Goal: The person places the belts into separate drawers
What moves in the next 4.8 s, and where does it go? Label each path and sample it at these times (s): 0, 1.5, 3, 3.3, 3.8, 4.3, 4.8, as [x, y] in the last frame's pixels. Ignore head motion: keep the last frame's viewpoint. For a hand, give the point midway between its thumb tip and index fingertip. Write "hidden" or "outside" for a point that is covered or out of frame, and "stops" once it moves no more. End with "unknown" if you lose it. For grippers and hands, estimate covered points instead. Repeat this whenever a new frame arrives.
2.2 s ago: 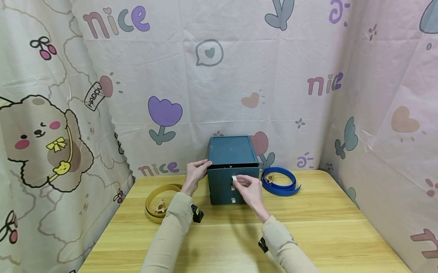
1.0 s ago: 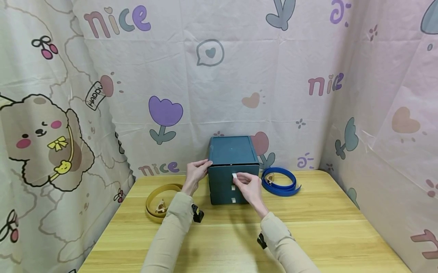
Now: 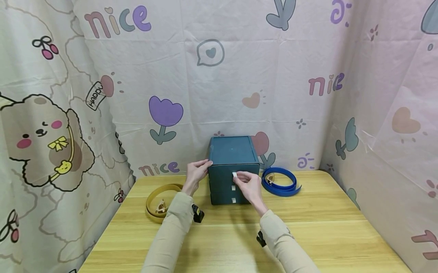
right hand: [230, 177] [230, 176] [229, 191] stops

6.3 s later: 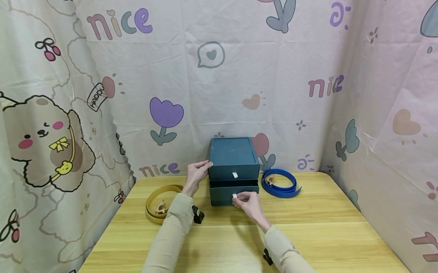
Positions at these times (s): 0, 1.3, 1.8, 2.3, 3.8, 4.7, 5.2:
teal drawer with white pull tab: [234, 191] [235, 194] [235, 195] [235, 196] [236, 199] [236, 201] [236, 203]
right hand: [229, 201] [230, 208] [230, 210] [230, 212] [232, 219] [232, 224] [232, 227]

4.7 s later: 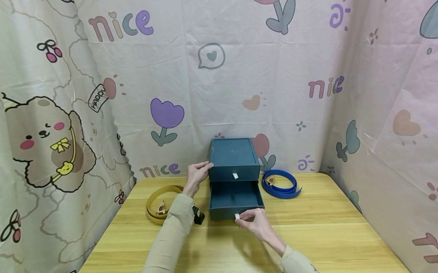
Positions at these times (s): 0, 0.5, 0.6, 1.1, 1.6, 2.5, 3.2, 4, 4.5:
right hand: [233, 224] [232, 227] [232, 228] [233, 231] [232, 233] [232, 236] [247, 214] [271, 185] [274, 188]

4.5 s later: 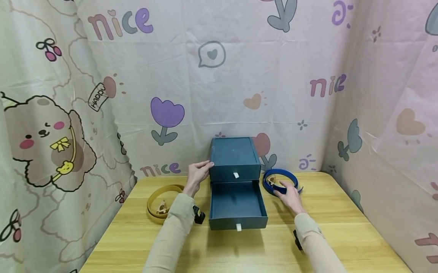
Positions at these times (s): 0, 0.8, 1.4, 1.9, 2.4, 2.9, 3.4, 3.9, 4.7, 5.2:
right hand: [275, 188] [272, 195] [270, 202] [272, 202] [276, 202] [279, 201] [279, 202] [280, 201] [292, 202] [295, 205]

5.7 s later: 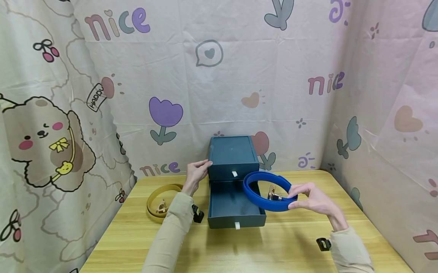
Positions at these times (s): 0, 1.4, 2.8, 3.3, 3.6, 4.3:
coiled blue belt: [270, 192] [240, 197] [233, 197] stops
right hand: [286, 208] [254, 209] [238, 209] [238, 210] stops

